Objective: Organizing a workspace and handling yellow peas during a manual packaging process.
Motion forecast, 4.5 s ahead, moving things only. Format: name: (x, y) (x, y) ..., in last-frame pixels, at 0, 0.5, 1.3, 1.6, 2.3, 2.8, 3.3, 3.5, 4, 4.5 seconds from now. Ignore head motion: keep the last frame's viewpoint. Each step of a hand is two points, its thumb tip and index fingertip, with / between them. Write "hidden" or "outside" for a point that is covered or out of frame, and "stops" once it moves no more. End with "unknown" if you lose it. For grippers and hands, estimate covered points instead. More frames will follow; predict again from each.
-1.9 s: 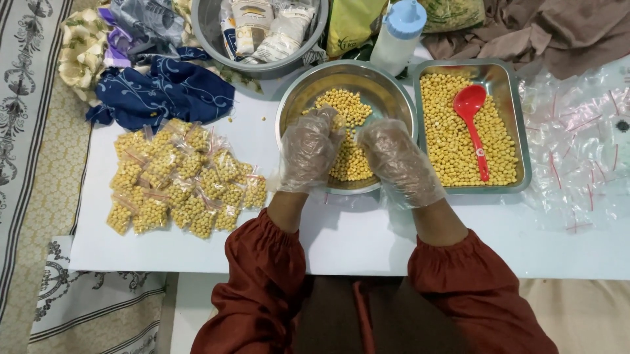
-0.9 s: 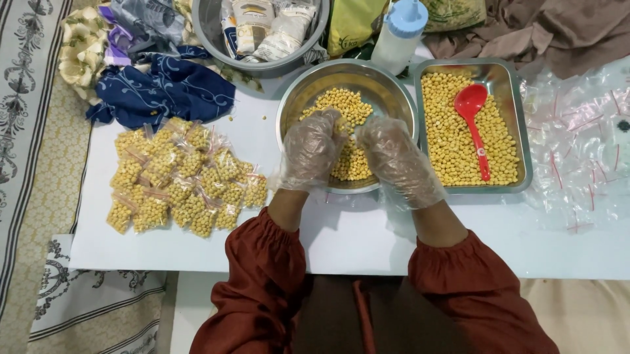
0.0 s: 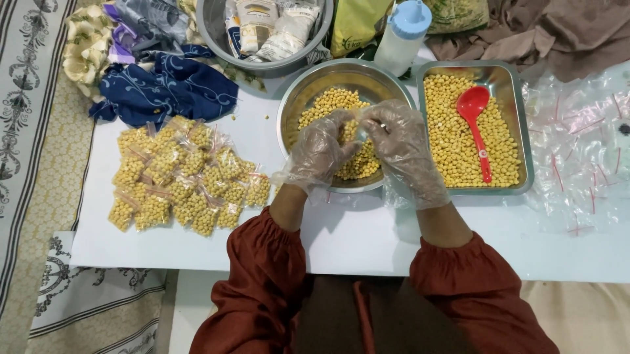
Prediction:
small clear zip bag of yellow peas: (349, 129) (344, 123) (351, 133) (352, 131) (348, 128) (344, 116) (349, 129) (350, 129) stops
left hand: (357, 143)/(351, 119) (342, 132)/(341, 116) (360, 139)/(354, 136) (358, 141)/(347, 139) (368, 144)/(360, 123) (344, 128)/(334, 111) (352, 138)/(345, 133) (350, 139)/(343, 136) (359, 139)/(354, 124) (351, 124)/(351, 125)

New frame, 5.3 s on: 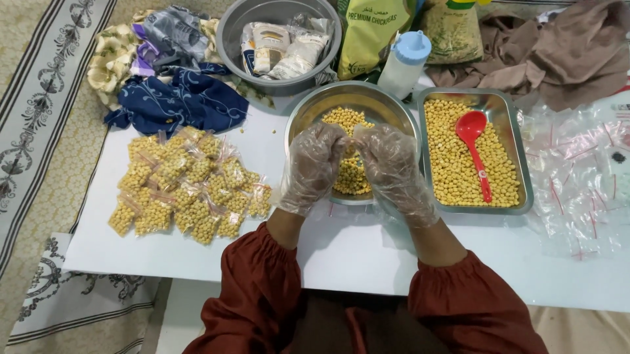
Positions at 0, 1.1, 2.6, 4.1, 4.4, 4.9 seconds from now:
left hand: (347, 134)/(344, 144) (355, 149)/(351, 138) (355, 142)/(349, 144) (351, 138)/(349, 141) (355, 151)/(343, 149) (346, 133)/(347, 137)
right hand: (353, 140)/(357, 134) (366, 130)/(361, 131) (364, 128)/(361, 137) (362, 132)/(360, 133) (372, 124)/(367, 124) (355, 133)/(355, 135)

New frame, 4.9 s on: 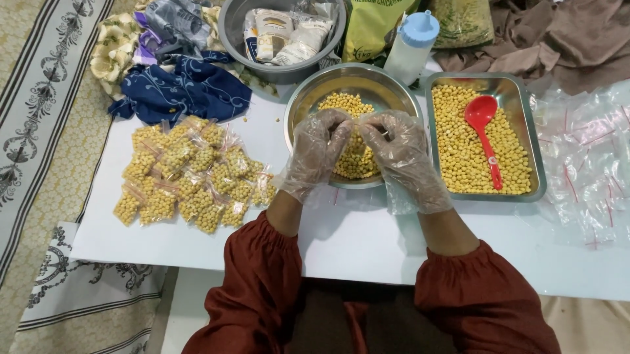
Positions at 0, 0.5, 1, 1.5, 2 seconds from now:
small clear zip bag of yellow peas: (355, 135) (355, 141) (361, 125) (354, 117) (356, 123)
left hand: (351, 117)/(353, 122) (355, 119)/(354, 122) (362, 135)/(356, 123) (341, 113)/(341, 97) (348, 126)/(347, 109)
right hand: (360, 118)/(361, 121) (356, 125)/(357, 122) (375, 111)/(371, 109) (373, 118)/(369, 114) (370, 121)/(367, 120)

